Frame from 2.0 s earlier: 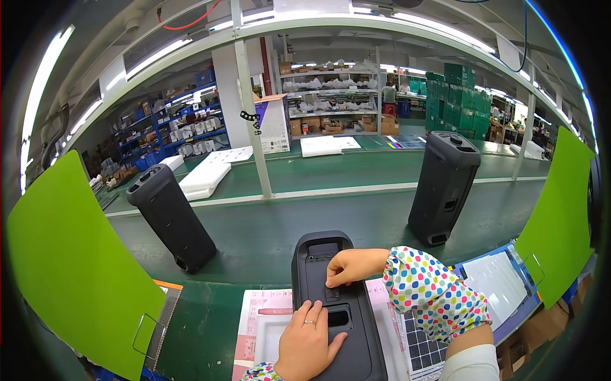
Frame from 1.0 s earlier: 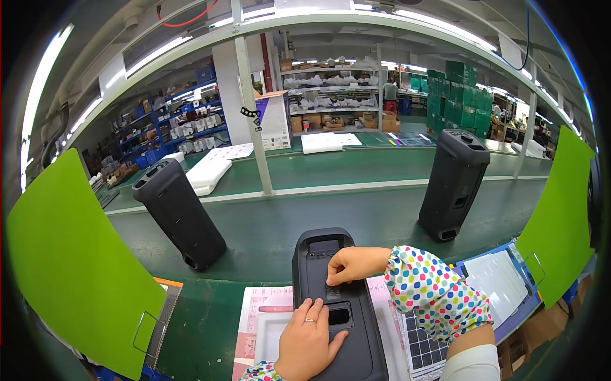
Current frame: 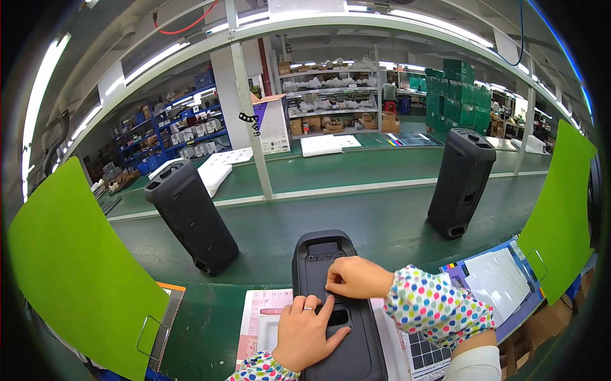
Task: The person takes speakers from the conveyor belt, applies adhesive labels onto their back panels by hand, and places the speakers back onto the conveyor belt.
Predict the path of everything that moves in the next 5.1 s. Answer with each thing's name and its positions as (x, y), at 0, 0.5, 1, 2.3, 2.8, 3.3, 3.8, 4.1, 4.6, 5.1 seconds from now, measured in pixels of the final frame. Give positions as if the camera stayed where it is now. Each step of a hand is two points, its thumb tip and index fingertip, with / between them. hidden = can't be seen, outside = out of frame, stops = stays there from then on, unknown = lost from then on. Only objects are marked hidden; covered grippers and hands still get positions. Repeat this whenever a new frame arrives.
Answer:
black speaker: (336, 311) (340, 309) (340, 308) (308, 327) (284, 214) (392, 201) stops
sheet of black labels: (427, 347) (427, 347) (427, 347) (427, 347) (427, 347) (427, 347) (428, 327) (437, 324) (448, 304) (394, 317)
small black adhesive label: (333, 295) hidden hidden (409, 213) stops
left hand: (346, 329)/(330, 301) (346, 331)/(331, 302) (349, 326)/(330, 293) outside outside/(321, 372) (372, 371)/(378, 347) (407, 340)/(403, 313) (411, 335)/(405, 304) (424, 306)/(423, 277) (363, 308)/(359, 279)
right hand: (329, 287)/(335, 284) (332, 292)/(334, 276) (339, 280)/(333, 263) (292, 233)/(317, 221) (295, 180)/(307, 153) (375, 195)/(379, 173) (443, 284)/(448, 283) (453, 281)/(457, 269) (471, 283)/(472, 254) (429, 292)/(434, 269)

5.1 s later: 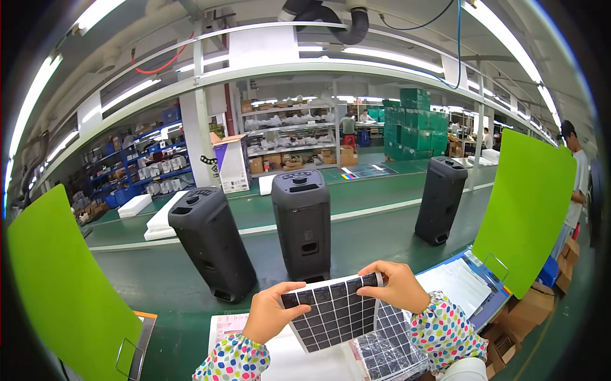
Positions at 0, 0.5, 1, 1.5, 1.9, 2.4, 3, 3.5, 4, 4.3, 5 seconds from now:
sheet of black labels: (332, 312) (314, 305) (320, 313) (309, 326) (305, 340) (293, 334) (286, 345) (283, 349) (275, 358) (273, 364) (279, 362)
left hand: (308, 309)/(303, 287) (287, 309)/(273, 282) (301, 313)/(295, 299) (292, 317)/(287, 309) (287, 324)/(282, 317) (280, 314)/(273, 296) (275, 315)/(272, 299) (273, 317)/(271, 304) (268, 321)/(267, 324) (269, 331)/(272, 326) (259, 334)/(253, 325)
right hand: (360, 292)/(363, 275) (334, 294)/(340, 283) (323, 301)/(330, 281) (318, 304)/(326, 291) (309, 306)/(322, 297) (313, 299)/(320, 297) (307, 301)/(312, 300) (304, 305)/(311, 305) (287, 325)/(293, 313) (279, 332)/(286, 326) (286, 327)/(291, 325)

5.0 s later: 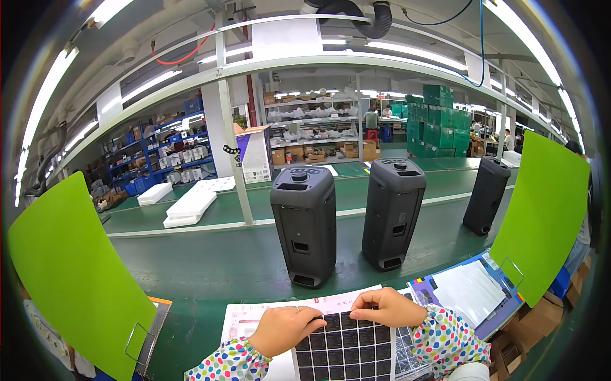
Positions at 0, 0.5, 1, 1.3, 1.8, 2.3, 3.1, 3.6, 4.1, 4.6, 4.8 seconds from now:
sheet of black labels: (344, 351) (349, 351) (350, 352) (351, 353) (346, 355) (334, 351) (329, 356) (335, 355) (334, 356) (333, 358) (330, 354)
left hand: (326, 325)/(319, 317) (326, 324)/(319, 323) (319, 325)/(321, 317) (312, 330)/(316, 317) (310, 327)/(311, 314) (302, 321)/(292, 316) (305, 322)/(307, 322) (307, 322)/(307, 322) (308, 320)/(301, 317) (306, 317)/(308, 321) (298, 312)/(298, 320)
right hand: (355, 316)/(355, 314) (354, 318)/(355, 316) (338, 324)/(337, 317) (339, 325)/(335, 320) (336, 327)/(331, 322) (335, 324)/(331, 315) (322, 326)/(313, 316) (324, 325)/(320, 317) (322, 324)/(321, 319) (319, 324)/(322, 323) (328, 323)/(332, 322)

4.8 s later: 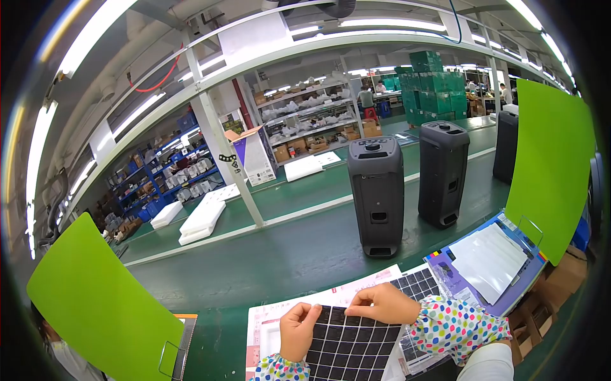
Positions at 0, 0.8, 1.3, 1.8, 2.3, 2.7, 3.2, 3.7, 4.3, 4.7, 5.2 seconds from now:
black speaker: (377, 196) (377, 196) (377, 196) (377, 196) (351, 204) (274, 284) (287, 330) (282, 322) (294, 311) stops
sheet of black labels: (351, 345) (412, 309) (424, 287) (416, 301) (367, 343) stops
small black adhesive label: hidden hidden (397, 277) (387, 130) (361, 118) (289, 150) (266, 236) (290, 282) (294, 296) stops
left hand: (318, 306)/(319, 314) (371, 283)/(375, 289) (389, 281)/(395, 284) (394, 296)/(384, 286) (342, 319)/(327, 292) (309, 364)/(297, 361) outside (269, 352)/(272, 334) (302, 325)/(287, 309) stops
right hand: (348, 313)/(353, 311) (449, 231)/(451, 234) (401, 281)/(403, 276) (393, 168)/(394, 135) (371, 149)/(360, 118) (298, 183)/(293, 143) (275, 260)/(268, 232) (284, 272)/(288, 271) (290, 287)/(296, 290) stops

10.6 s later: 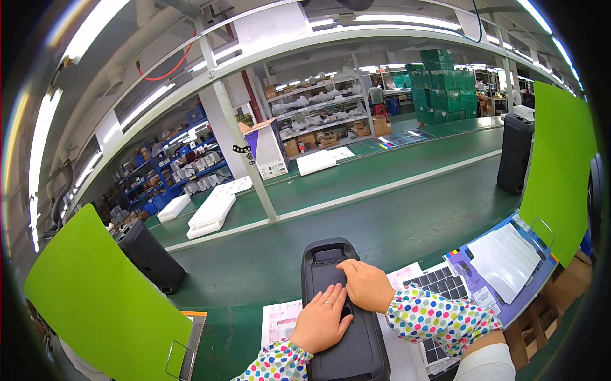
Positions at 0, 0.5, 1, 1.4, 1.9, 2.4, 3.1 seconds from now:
black speaker: (342, 313) (343, 312) (338, 311) (342, 305) (315, 214) (324, 213) (336, 209)
left hand: (350, 316)/(343, 290) (350, 310)/(336, 283) outside/(353, 364) outside (329, 379)/(338, 371) (337, 370)/(348, 369) (378, 373)/(375, 372)
right hand: (348, 284)/(343, 269) (350, 283)/(344, 269) (328, 263)/(328, 247) (294, 253)/(319, 249) (268, 179)/(283, 155) (301, 198)/(297, 174) (425, 289)/(425, 285)

